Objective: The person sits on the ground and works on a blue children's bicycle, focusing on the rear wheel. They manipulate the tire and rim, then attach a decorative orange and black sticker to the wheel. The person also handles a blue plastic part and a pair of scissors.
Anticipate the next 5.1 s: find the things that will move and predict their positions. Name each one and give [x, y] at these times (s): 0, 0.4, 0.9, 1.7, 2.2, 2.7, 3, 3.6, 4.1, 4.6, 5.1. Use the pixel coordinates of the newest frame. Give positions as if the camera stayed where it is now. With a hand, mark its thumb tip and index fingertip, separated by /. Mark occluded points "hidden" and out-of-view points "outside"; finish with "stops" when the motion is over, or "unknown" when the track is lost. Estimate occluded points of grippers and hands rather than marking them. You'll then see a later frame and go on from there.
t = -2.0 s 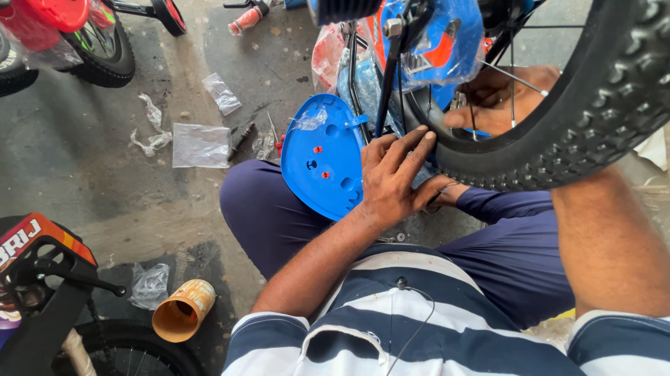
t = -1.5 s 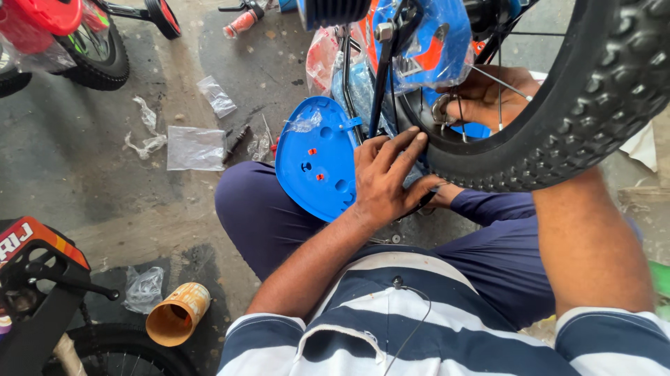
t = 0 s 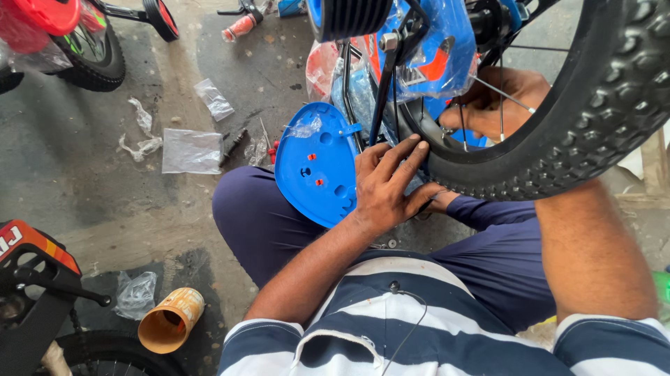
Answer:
round metal spoke wrench: [448, 117] [446, 121] [451, 108] [446, 120] [446, 124] [446, 129] [445, 127] [452, 126] [460, 125] [442, 124] [448, 130]
blue children's bicycle's rear wheel with black knobby tire: [529, 82] [528, 83] [528, 78] [531, 79] [529, 73] [526, 77] [527, 77] [514, 77] [513, 64] [508, 64] [507, 73]
left hand: [443, 187]/[423, 144] [442, 187]/[424, 143] [441, 185]/[424, 143] [441, 185]/[425, 141] [455, 110]/[451, 107] [443, 115]/[437, 104] [440, 114]/[437, 99] [466, 124]/[437, 104] [445, 125]/[476, 106] [467, 125]/[446, 109] [472, 139]/[459, 125]
right hand: [449, 118]/[454, 98] [451, 122]/[458, 86] [459, 104]/[453, 93] [456, 123]/[446, 91] [472, 88]/[474, 74] [457, 125]/[449, 100] [460, 124]/[453, 97] [475, 196]/[482, 156] [520, 209]/[508, 143] [465, 208]/[473, 164] [520, 128]/[505, 123]

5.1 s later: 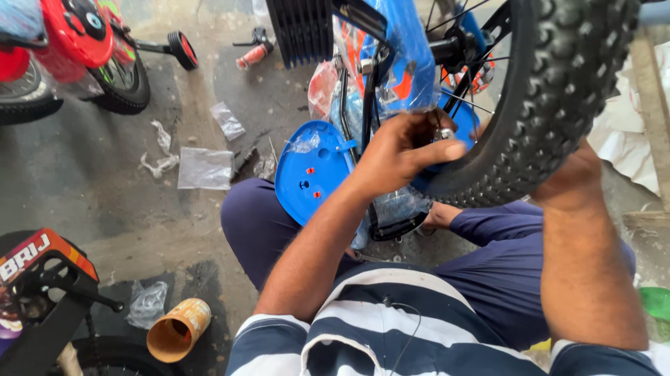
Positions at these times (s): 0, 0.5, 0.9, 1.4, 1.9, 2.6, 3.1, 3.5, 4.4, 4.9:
round metal spoke wrench: [445, 138] [447, 139] [455, 125] [452, 139] [440, 136] [455, 119] [450, 128] [443, 130] [433, 137] [427, 142]
blue children's bicycle's rear wheel with black knobby tire: [502, 86] [511, 94] [515, 90] [516, 93] [514, 94] [503, 84] [506, 84] [505, 84] [499, 81] [479, 83]
left hand: [466, 146]/[456, 134] [438, 209]/[419, 159] [448, 200]/[430, 159] [464, 209]/[441, 164] [412, 148]/[407, 126] [420, 122]/[406, 117] [428, 118]/[426, 110] [428, 116]/[425, 110] [446, 126]/[428, 115] [416, 145]/[433, 122]
right hand: [515, 136]/[502, 132] [455, 146]/[437, 123] [459, 130]/[459, 102] [451, 135]/[457, 113] [449, 137]/[439, 108] [460, 114]/[455, 92] [459, 124]/[455, 106] [451, 129]/[443, 106] [436, 212]/[440, 180] [438, 217]/[443, 186]

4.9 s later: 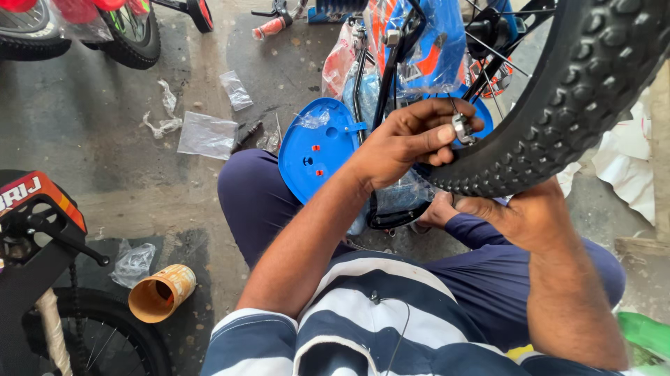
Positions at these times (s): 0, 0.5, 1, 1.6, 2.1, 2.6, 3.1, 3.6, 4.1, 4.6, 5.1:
round metal spoke wrench: [463, 128] [466, 125] [460, 122] [462, 126] [468, 119] [488, 119] [470, 118] [465, 118] [465, 115] [466, 123] [461, 120]
blue children's bicycle's rear wheel with black knobby tire: [529, 76] [541, 78] [530, 84] [540, 88] [545, 91] stops
left hand: [452, 129]/[471, 110] [490, 123]/[467, 99] [475, 134]/[452, 116] [451, 151]/[441, 126] [462, 192]/[448, 143] [468, 196]/[450, 145] [468, 197]/[450, 146] [465, 195]/[450, 144] [470, 196]/[452, 145] [469, 197]/[450, 146] [468, 194]/[453, 141]
right hand: [458, 206]/[467, 177] [451, 202]/[467, 171] [456, 201]/[465, 176] [482, 118]/[473, 105] [482, 108]/[484, 97] [493, 110]/[490, 99] [477, 119]/[480, 103] [470, 125]/[473, 86] [484, 113]/[480, 102] [464, 134]/[479, 112] [468, 128]/[471, 89]

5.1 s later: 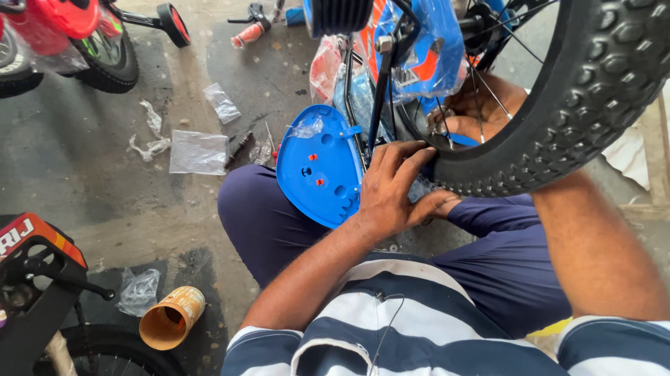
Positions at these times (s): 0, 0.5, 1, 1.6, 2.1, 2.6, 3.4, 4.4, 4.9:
round metal spoke wrench: [440, 118] [462, 88] [463, 109] [439, 116] [446, 114] [453, 113] [435, 128] [436, 133] [436, 138]
blue children's bicycle's rear wheel with black knobby tire: [520, 81] [515, 78] [520, 81] [520, 84] [517, 86] [519, 87] [500, 86] [479, 55] [493, 66]
left hand: [456, 193]/[432, 142] [474, 202]/[457, 142] [445, 190]/[436, 144] [449, 192]/[433, 149] [431, 116]/[430, 111] [443, 108]/[440, 102] [448, 136]/[429, 117] [435, 131]/[439, 121] [430, 134]/[426, 131]
right hand: [447, 126]/[445, 85] [476, 80]/[474, 75] [466, 103]/[467, 90] [437, 130]/[445, 112] [447, 116]/[441, 101] [464, 97]/[468, 78] [456, 134]/[448, 115] [448, 212]/[453, 191] [449, 152]/[440, 132]

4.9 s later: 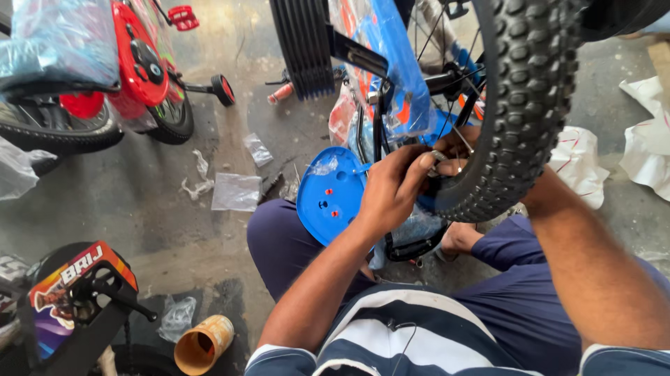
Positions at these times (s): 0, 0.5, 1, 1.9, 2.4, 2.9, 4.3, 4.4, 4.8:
round metal spoke wrench: [437, 162] [467, 131] [445, 151] [444, 154] [445, 150] [441, 149] [426, 186] [425, 189] hidden
blue children's bicycle's rear wheel with black knobby tire: [487, 94] [477, 109] [482, 108] [483, 107] [483, 105] [491, 105] [517, 54] stops
left hand: [429, 159]/[429, 157] [446, 218]/[425, 167] [427, 134]/[426, 132] [427, 137]/[426, 129] [431, 137]/[428, 128] [444, 160]/[434, 137] [423, 135]/[428, 145] [426, 150]/[431, 154] [397, 133]/[396, 132]
right hand: [449, 174]/[442, 156] [462, 142]/[458, 120] [440, 152]/[438, 127] [440, 147]/[434, 127] [454, 149]/[453, 124] [480, 160]/[465, 139] [530, 181]/[514, 144] [524, 147]/[520, 114] [439, 145]/[452, 127]

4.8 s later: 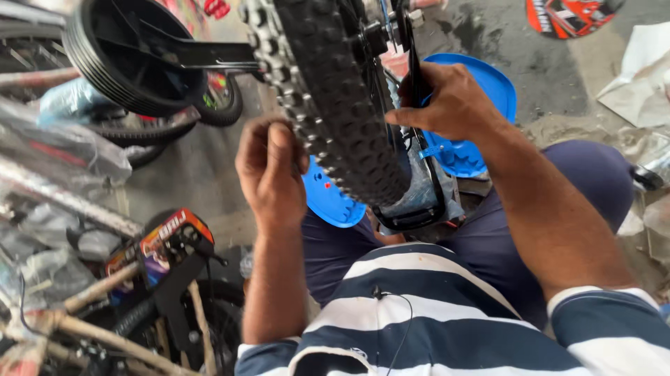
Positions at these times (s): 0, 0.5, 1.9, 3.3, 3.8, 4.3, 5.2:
blue children's bicycle's rear wheel with black knobby tire: [333, 78] [293, 102] [296, 103] [296, 101] [293, 101] [289, 102] [295, 102]
left hand: [279, 133]/[289, 129] [220, 94]/[225, 60] [189, 103]/[195, 55] [295, 198]/[315, 189] [299, 202]/[320, 194] [300, 201]/[320, 198] [334, 227]/[334, 195]
right hand: [395, 122]/[415, 99] [377, 135]/[388, 105] [374, 137]/[390, 100] [370, 137]/[390, 107] [368, 138]/[390, 108] [368, 136]/[390, 105] [368, 137]/[388, 102]

